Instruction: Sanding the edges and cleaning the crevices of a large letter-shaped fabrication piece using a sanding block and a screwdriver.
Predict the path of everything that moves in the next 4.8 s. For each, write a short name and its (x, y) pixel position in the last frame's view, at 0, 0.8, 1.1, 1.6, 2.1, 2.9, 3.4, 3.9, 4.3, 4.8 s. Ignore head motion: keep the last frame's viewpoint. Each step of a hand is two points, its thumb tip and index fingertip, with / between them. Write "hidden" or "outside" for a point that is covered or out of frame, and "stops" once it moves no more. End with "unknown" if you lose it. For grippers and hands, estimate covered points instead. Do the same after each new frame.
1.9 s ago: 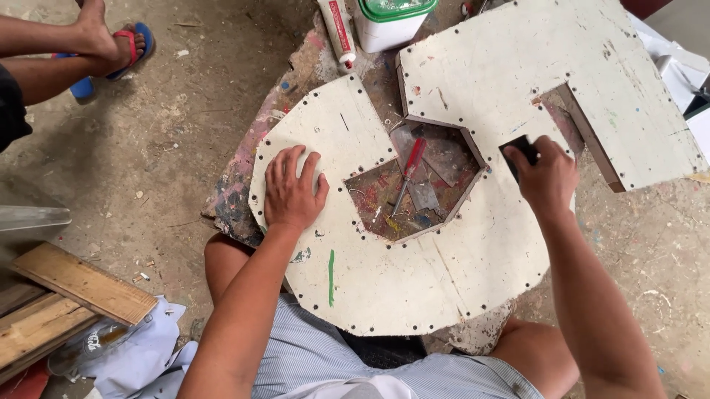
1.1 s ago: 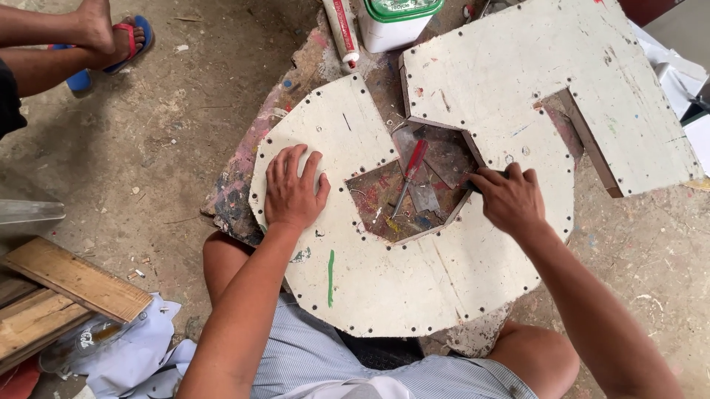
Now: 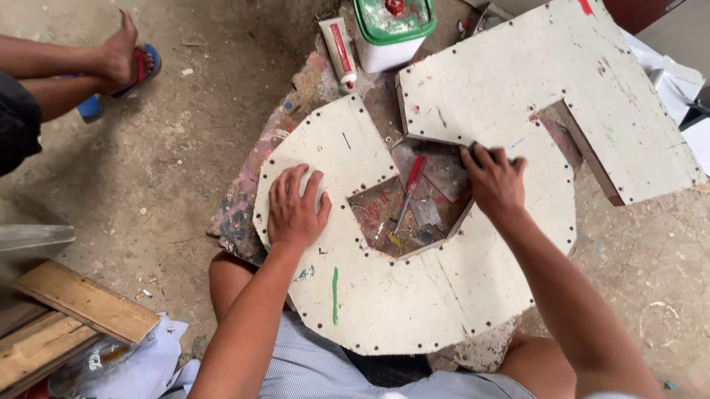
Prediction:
black sanding block: (477, 155) (483, 167) (476, 156) (514, 187) stops
left hand: (322, 195)/(319, 177) (324, 195)/(321, 177) (322, 193)/(318, 175) (329, 192)/(319, 173) (483, 169)/(469, 170) (476, 167)/(474, 171) (489, 178)/(483, 183) (484, 177)/(480, 179) (471, 158)/(470, 160) (331, 174)/(318, 149)
right hand: (481, 175)/(464, 154) (474, 180)/(471, 166) (469, 168)/(462, 155) (503, 195)/(514, 178) (502, 194)/(515, 179) (504, 193)/(514, 178) (503, 193)/(515, 179) (504, 193)/(514, 178) (502, 193)/(514, 178) (523, 192)/(524, 184)

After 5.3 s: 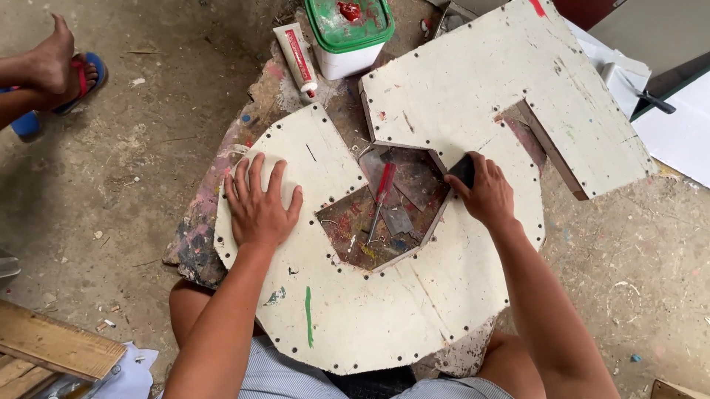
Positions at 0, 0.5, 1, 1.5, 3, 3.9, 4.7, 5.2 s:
black sanding block: (463, 172) (457, 165) (456, 161) (448, 149) (463, 171) (453, 139) (367, 125) (367, 132)
right hand: (445, 177)/(471, 157) (436, 173)/(466, 152) (434, 168)/(465, 151) (428, 160)/(462, 137) (447, 188)/(467, 159) (437, 157)/(463, 125) (354, 144)/(370, 116) (359, 148)/(370, 122)

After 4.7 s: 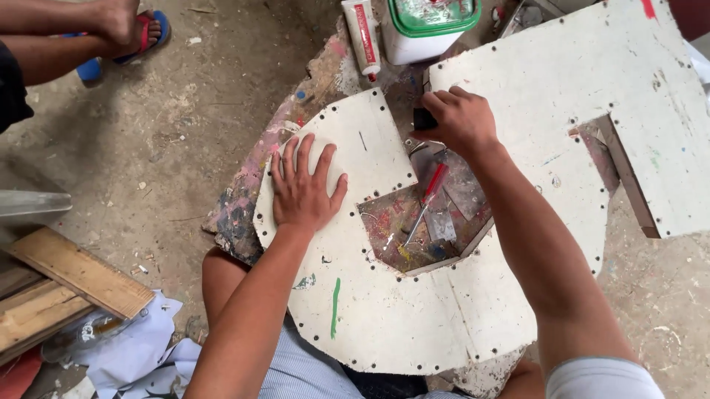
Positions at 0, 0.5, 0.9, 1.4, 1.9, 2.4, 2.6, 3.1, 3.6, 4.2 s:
black sanding block: (426, 119) (424, 126) (442, 133) (499, 133) (492, 140) (501, 144) (557, 148) (514, 150) (514, 151) (464, 92)
right hand: (408, 137)/(431, 109) (413, 142)/(430, 116) (435, 151)/(446, 125) (483, 149)/(508, 126) (472, 149)/(504, 126) (482, 157)/(508, 131) (534, 154)/(568, 134) (493, 155)/(523, 147) (490, 154)/(522, 146) (450, 94)/(466, 85)

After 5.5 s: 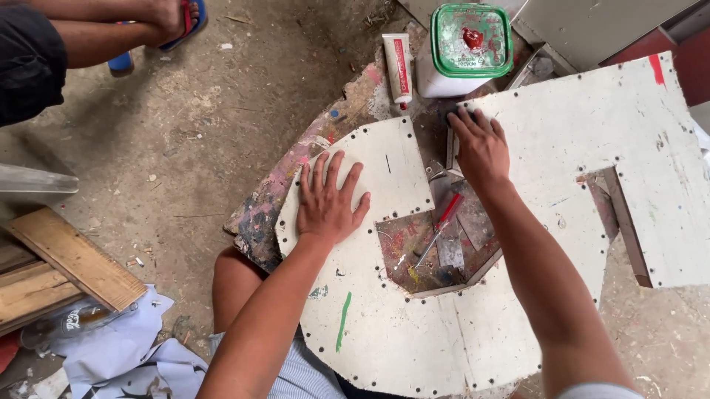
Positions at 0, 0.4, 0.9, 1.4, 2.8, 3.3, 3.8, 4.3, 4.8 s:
black sanding block: (458, 115) (476, 181) (465, 172) (476, 154) (462, 154) (466, 157) (517, 180) (521, 280) (488, 312)
left hand: (366, 195)/(359, 166) (366, 196)/(359, 168) (365, 196)/(358, 168) (366, 195)/(359, 167) (366, 194)/(359, 166) (368, 195)/(360, 166) (366, 195)/(359, 167) (366, 193)/(359, 167) (442, 308)/(450, 276)
right hand: (464, 132)/(450, 115) (471, 201)/(448, 185) (460, 196)/(444, 189) (483, 151)/(487, 150) (443, 158)/(474, 147) (446, 175)/(473, 153) (496, 197)/(530, 183) (517, 287)/(511, 278) (502, 319)/(498, 309)

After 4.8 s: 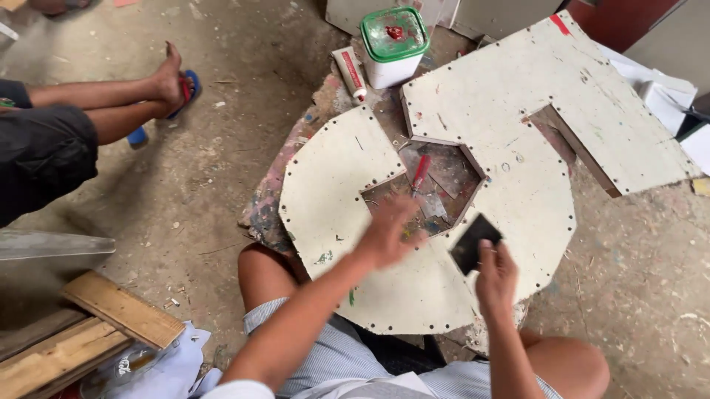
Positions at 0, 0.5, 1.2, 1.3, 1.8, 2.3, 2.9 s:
black sanding block: (475, 244) (307, 150) (326, 129) (305, 149) (285, 184) (312, 299) (414, 286)
left hand: (427, 236)/(426, 207) (288, 174)/(300, 137) (314, 146)/(320, 123) (296, 170)/(297, 146) (289, 201)/(280, 182) (317, 303)/(315, 312) (379, 319)/(376, 290)
right hand: (487, 246)/(483, 239) (475, 237)/(486, 221) (465, 233)/(479, 216) (466, 234)/(478, 219) (467, 238)/(475, 223) (469, 242)/(477, 226) (418, 276)/(413, 274)

